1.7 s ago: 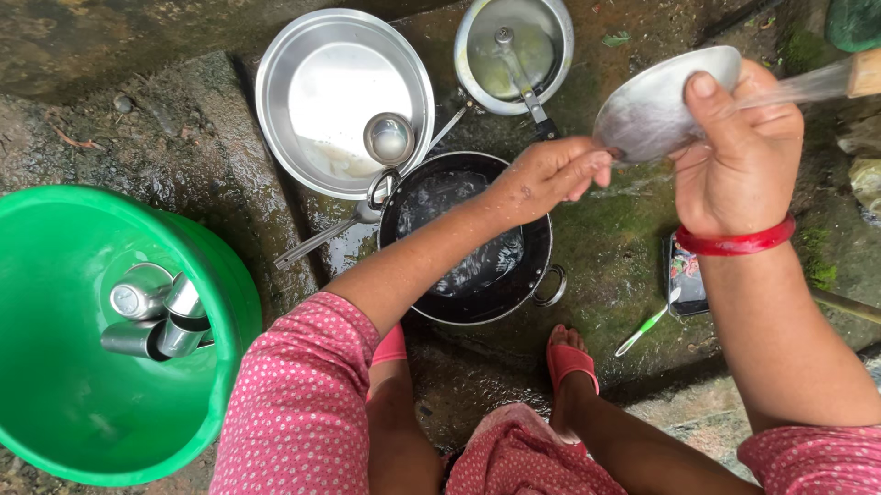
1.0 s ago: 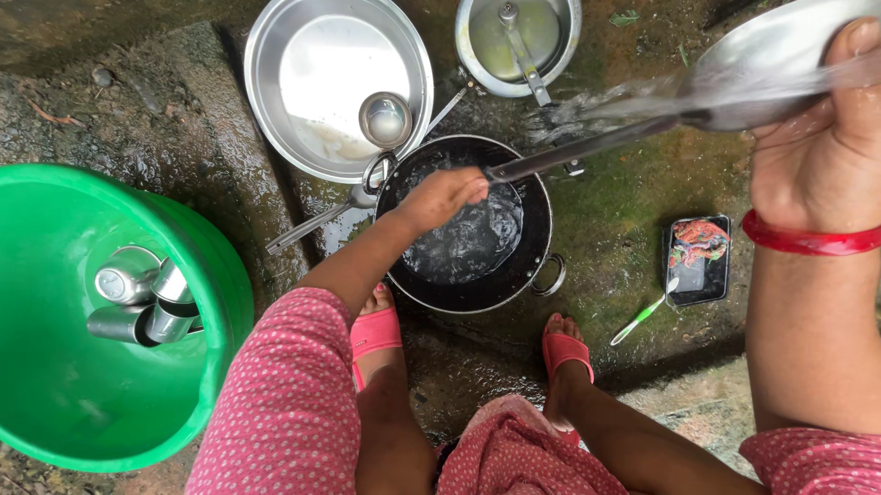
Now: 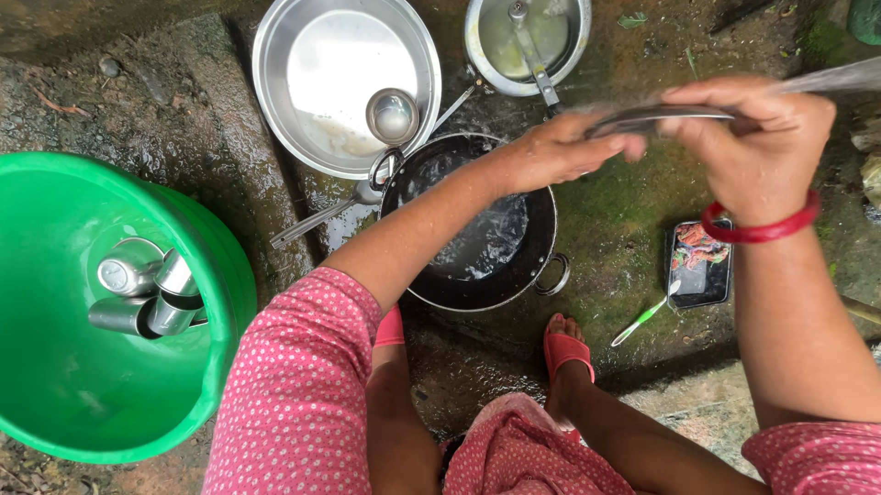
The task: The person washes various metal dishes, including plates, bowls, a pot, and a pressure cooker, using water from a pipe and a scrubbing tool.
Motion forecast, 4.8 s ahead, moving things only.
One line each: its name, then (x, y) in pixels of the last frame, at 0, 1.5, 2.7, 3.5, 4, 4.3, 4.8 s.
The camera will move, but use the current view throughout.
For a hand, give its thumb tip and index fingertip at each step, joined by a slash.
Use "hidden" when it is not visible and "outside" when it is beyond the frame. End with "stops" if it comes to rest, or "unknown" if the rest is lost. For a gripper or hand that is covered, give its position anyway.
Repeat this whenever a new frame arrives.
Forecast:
wide flat steel serving spoon: (647, 117) (575, 118) (148, 301) (134, 269) stops
slim steel serving spoon: (328, 214) (328, 214) (328, 214) (477, 209) (553, 171) (545, 164) (558, 165)
left hand: (619, 139)/(628, 144) (471, 176)/(467, 180) (197, 348)/(175, 345) (453, 113)/(458, 95) (569, 99)/(547, 74) (546, 67)/(528, 89) (555, 105)/(551, 105)
right hand: (664, 112)/(676, 92) (645, 112)/(677, 87) (301, 236)/(299, 222) (499, 238)/(480, 247) (584, 123)/(553, 141) (572, 140)/(533, 166) (551, 137)/(555, 135)

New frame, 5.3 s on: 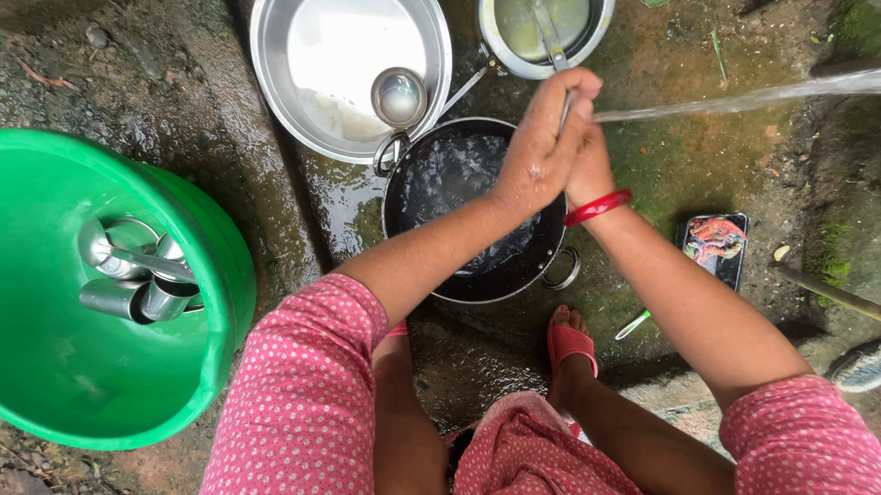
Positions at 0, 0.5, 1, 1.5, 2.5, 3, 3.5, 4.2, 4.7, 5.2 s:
slim steel serving spoon: (567, 117) (575, 141) (590, 157) (527, 85) (614, 133) (482, 107) (118, 279) (147, 236) stops
steel ladle with round bowl: (399, 109) (399, 109) (399, 109) (399, 109) (399, 109) (399, 109) (399, 109) (394, 136) (342, 137) (443, 105)
left hand: (585, 98)/(591, 80) (582, 29)/(569, 96) (623, 79)/(630, 57) (443, 41)/(425, 6) (549, 134)/(562, 147) (506, 97)/(524, 107) (124, 258)/(78, 248) (143, 280)/(101, 275) (62, 250)/(13, 235) (344, 42)/(321, 20)
right hand: (564, 115)/(548, 118) (617, 121)/(562, 129) (605, 109)/(581, 97) (575, 121)/(579, 100) (564, 152)/(561, 136) (489, 164)/(481, 151) (345, 239)/(337, 200) (336, 208)/(367, 172) (339, 180)/(332, 167) (472, 163)/(449, 126)

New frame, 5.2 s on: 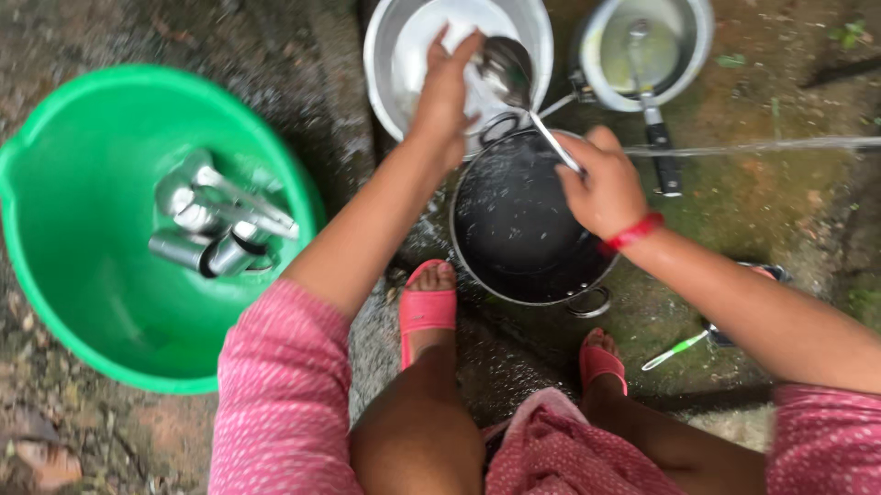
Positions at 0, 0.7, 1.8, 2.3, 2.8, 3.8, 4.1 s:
steel ladle with round bowl: (534, 120) (641, 209) (628, 166) (630, 133) (761, 140) (751, 151) (760, 152)
left hand: (475, 44)/(448, 26) (664, 158)/(678, 136) (617, 139)/(613, 130) (605, 141)/(636, 81) (762, 154)/(850, 83) (736, 166)/(753, 120) (745, 170)/(751, 158)
right hand: (563, 171)/(551, 133) (630, 214)/(625, 225) (639, 180)/(657, 193) (642, 125)/(639, 135) (769, 133)/(784, 116) (821, 167)/(846, 115) (830, 154)/(834, 109)

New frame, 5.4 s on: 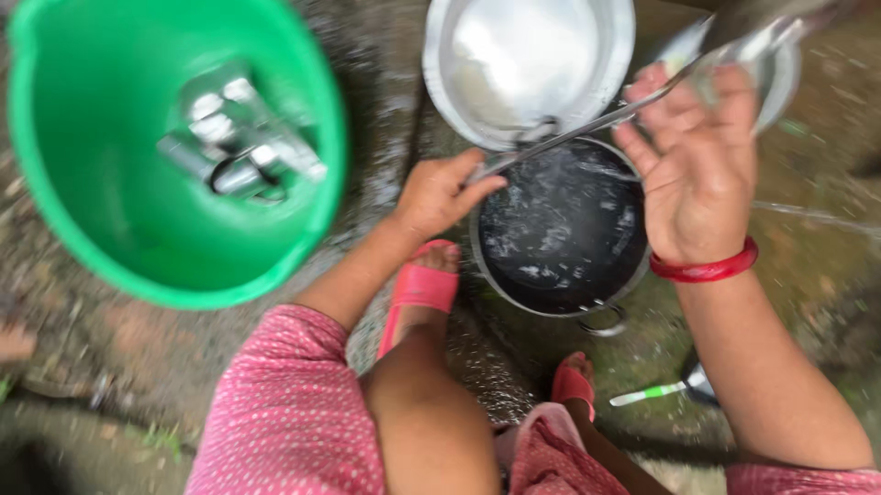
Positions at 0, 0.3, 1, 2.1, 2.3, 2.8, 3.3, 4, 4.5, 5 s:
steel ladle with round bowl: (661, 91) (384, 92) (245, 148) (269, 124) stops
plain deep steel plate: (529, 52) (529, 52) (529, 52) (587, 31) (528, 66) (465, 84) (493, 74) (592, 64) stops
steel bowl with dimpled ring: hidden hidden hidden hidden hidden (576, 41) (663, 84) (667, 176) (707, 146) (790, 147)
left hand: (501, 183)/(485, 162) (264, 212)/(267, 200) (222, 230)/(198, 224) (434, 143)/(429, 125) (465, 135)/(462, 134) (417, 139)/(425, 141) (458, 132)/(463, 131) (615, 176)/(607, 146) (648, 152)/(641, 113) (734, 139)/(715, 78)
right hand: (671, 129)/(717, 53) (445, 171)/(450, 111) (542, 123)/(554, 97) (672, 80)/(706, 92) (615, 125)/(635, 121) (586, 97)/(599, 95) (676, 119)/(735, 83) (686, 239)/(743, 223) (649, 185)/(720, 161) (659, 212)/(666, 186)

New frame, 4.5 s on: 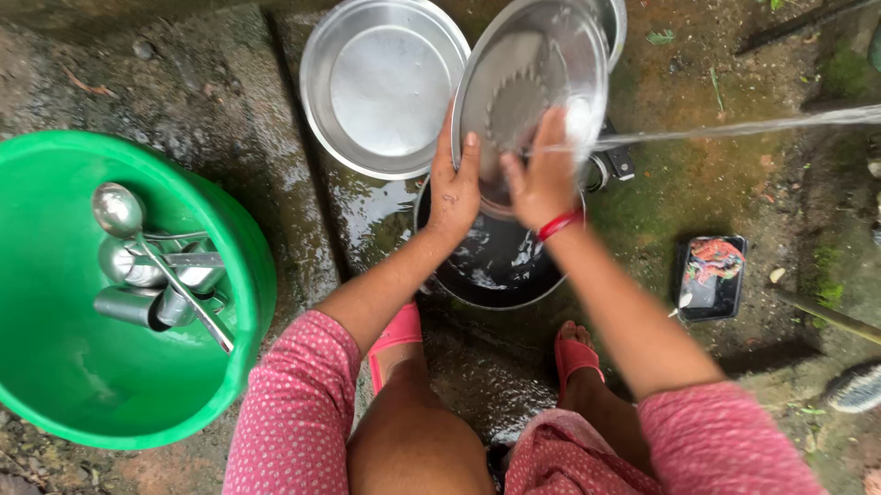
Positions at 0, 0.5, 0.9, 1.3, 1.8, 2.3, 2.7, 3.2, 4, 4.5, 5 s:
steel bowl with dimpled ring: (530, 103) (580, 83) (583, 80) (640, 88) (621, 109) (604, 123) (656, 97) (630, 83) (602, 83) (633, 56) (618, 72)
left hand: (474, 136)/(458, 101) (517, 105)/(485, 54) (504, 117)/(477, 76) (640, 191)/(677, 142) (667, 183)/(705, 129) (672, 170)/(704, 133) (562, 80)/(545, 51) (608, 64)/(582, 4) (504, 77)/(483, 29) (546, 104)/(524, 75) (517, 97)/(513, 66)
right hand: (508, 154)/(555, 106) (517, 180)/(510, 156) (536, 192)/(520, 169) (715, 145)/(676, 120) (714, 164)/(688, 130) (715, 168)/(678, 145) (763, 175)/(737, 127) (563, 169)/(566, 143) (598, 189)/(575, 172) (582, 177)/(557, 151) (586, 193)/(564, 172)

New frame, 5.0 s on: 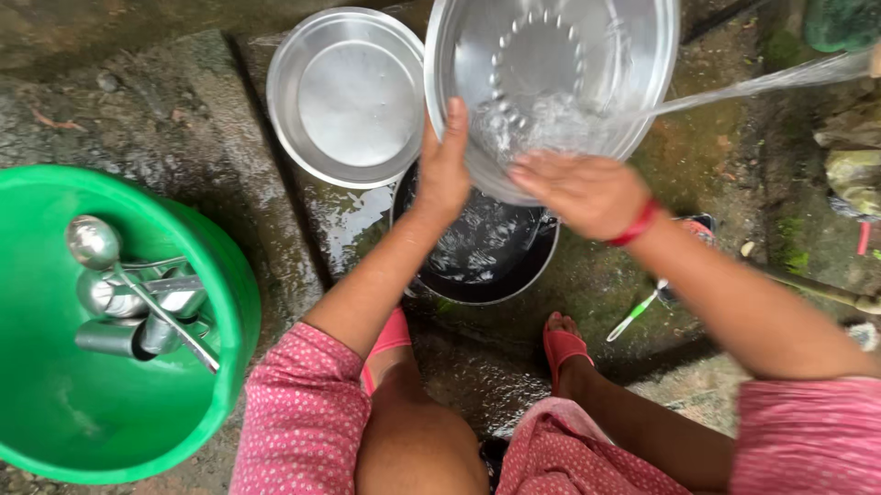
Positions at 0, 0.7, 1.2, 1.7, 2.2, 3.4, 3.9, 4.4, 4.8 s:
steel bowl with dimpled ring: (548, 71) (498, 135) (571, 86) (569, 139) (551, 94) (571, 81) (399, 108) (73, 338) (121, 355)
left hand: (457, 104)/(454, 76) (428, 155)/(420, 142) (525, 61)/(544, 64) (568, 93)/(600, 99) (494, 115)/(520, 118) (578, 110)/(543, 27) (439, 184)/(398, 114) (206, 292)/(94, 280) (182, 306)/(117, 296)
right hand: (538, 188)/(513, 170) (533, 82)/(575, 29) (587, 160)/(586, 95) (586, 92)/(590, 61) (593, 125)/(570, 113) (551, 169)/(554, 138) (399, 239)/(402, 215) (195, 309)/(180, 313) (188, 345)/(166, 314)

